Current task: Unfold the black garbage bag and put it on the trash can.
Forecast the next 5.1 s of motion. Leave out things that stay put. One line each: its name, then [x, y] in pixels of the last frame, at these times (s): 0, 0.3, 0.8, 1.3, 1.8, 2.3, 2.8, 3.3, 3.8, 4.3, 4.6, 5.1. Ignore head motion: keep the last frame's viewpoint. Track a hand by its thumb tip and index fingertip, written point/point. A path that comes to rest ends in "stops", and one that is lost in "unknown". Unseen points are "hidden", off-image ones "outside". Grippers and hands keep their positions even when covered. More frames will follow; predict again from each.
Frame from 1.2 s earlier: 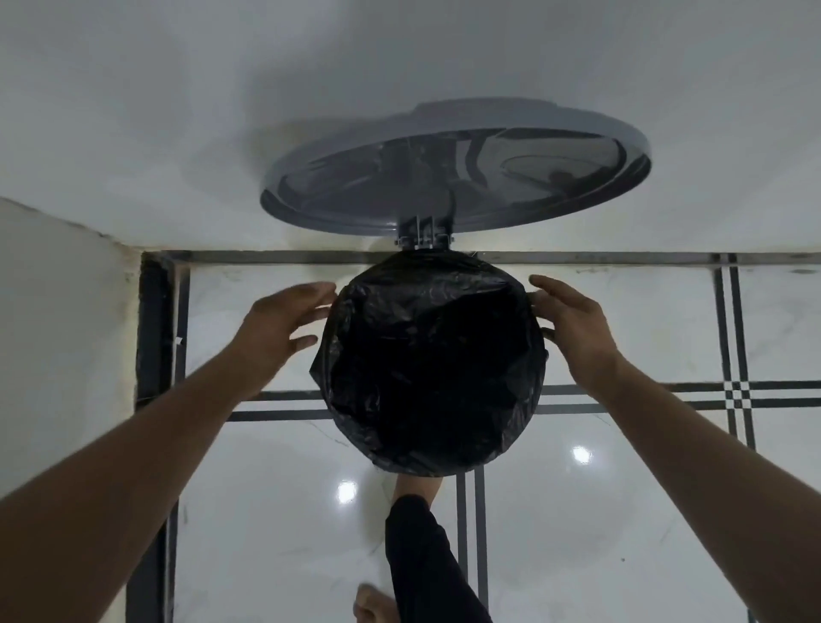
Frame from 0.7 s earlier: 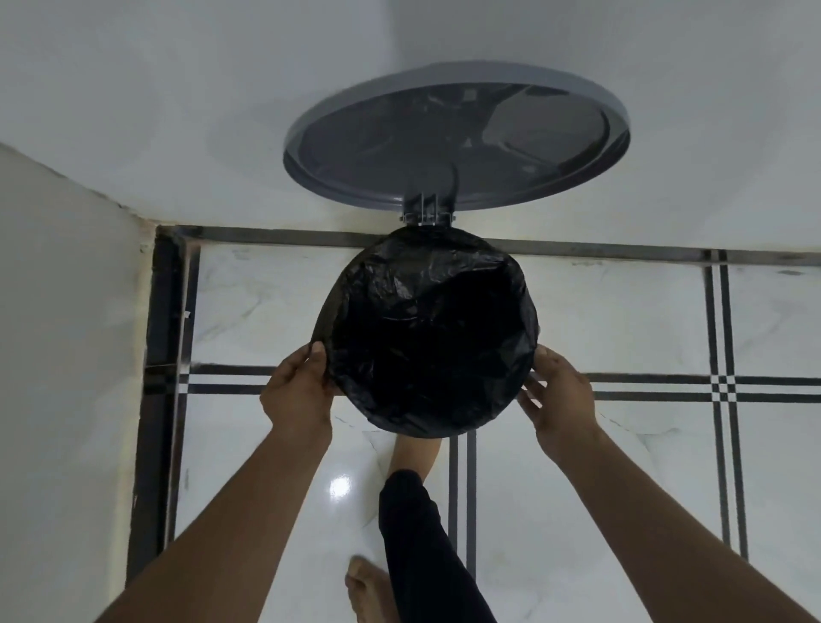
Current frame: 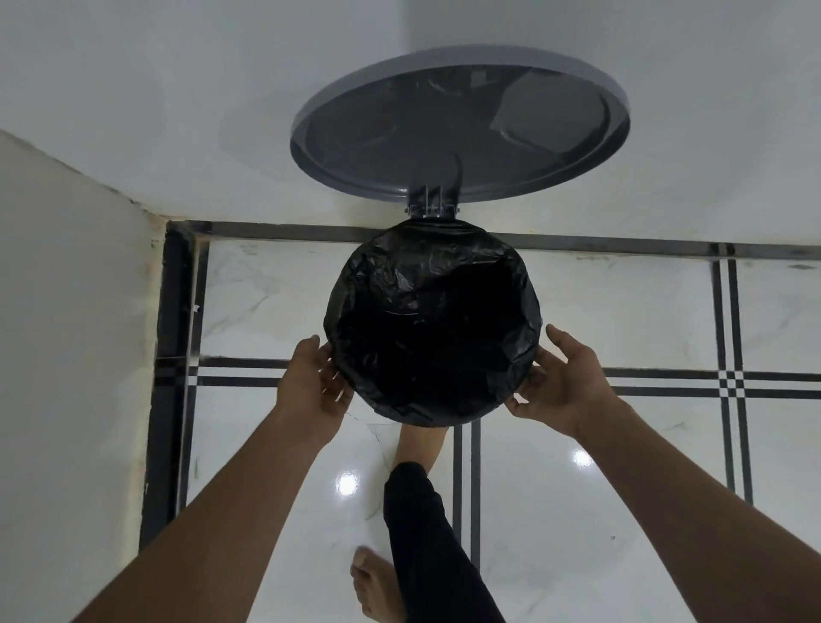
black garbage bag: [432, 322] [437, 322] [442, 316] [448, 318] [451, 324] [432, 320] [439, 321] [436, 321] stops
left hand: [324, 338]/[344, 344] [328, 326]/[351, 334] [323, 323]/[352, 332] [320, 319]/[340, 327] [325, 310]/[328, 308] [331, 331]/[336, 323] [349, 338]/[348, 348] [347, 352]/[344, 356] [336, 354]/[345, 339] [333, 328]/[344, 336] [327, 325]/[350, 336] [313, 338]/[349, 354]
right hand: [540, 331]/[516, 344] [542, 337]/[519, 351] [407, 349]/[415, 335] [428, 343]/[434, 342] [406, 356]/[415, 344] [528, 315]/[527, 303] [538, 340]/[526, 343] [545, 324]/[513, 346] [538, 330]/[531, 335] [543, 317]/[518, 337] [545, 323]/[519, 340] [539, 333]/[510, 346]

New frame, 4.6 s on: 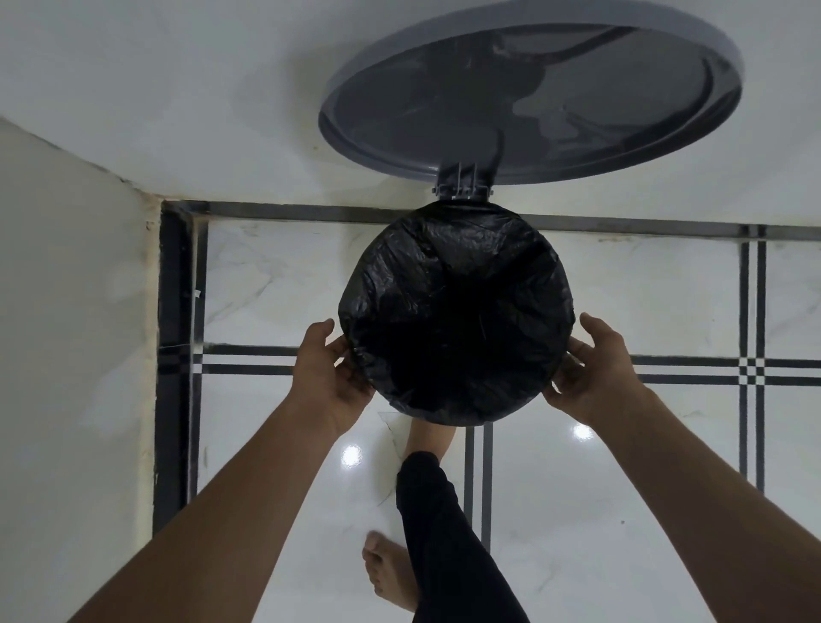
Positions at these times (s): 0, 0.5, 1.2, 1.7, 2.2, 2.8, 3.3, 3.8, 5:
black garbage bag: [457, 313] [454, 314] [454, 314] [458, 313] [459, 314] [459, 314] [455, 318] [447, 319] [445, 332]
left hand: [342, 321]/[366, 332] [327, 335]/[365, 352] [341, 322]/[362, 332] [350, 321]/[358, 319] [352, 334]/[358, 331] [330, 317]/[333, 325] [409, 203]/[396, 221] [357, 211]/[376, 234] [332, 324]/[338, 333]
right hand: [575, 319]/[546, 335] [570, 330]/[537, 343] [576, 321]/[546, 335] [571, 313]/[559, 325] [575, 313]/[548, 332] [611, 290]/[591, 328] [525, 222]/[524, 239] [535, 211]/[521, 233] [580, 325]/[571, 329]

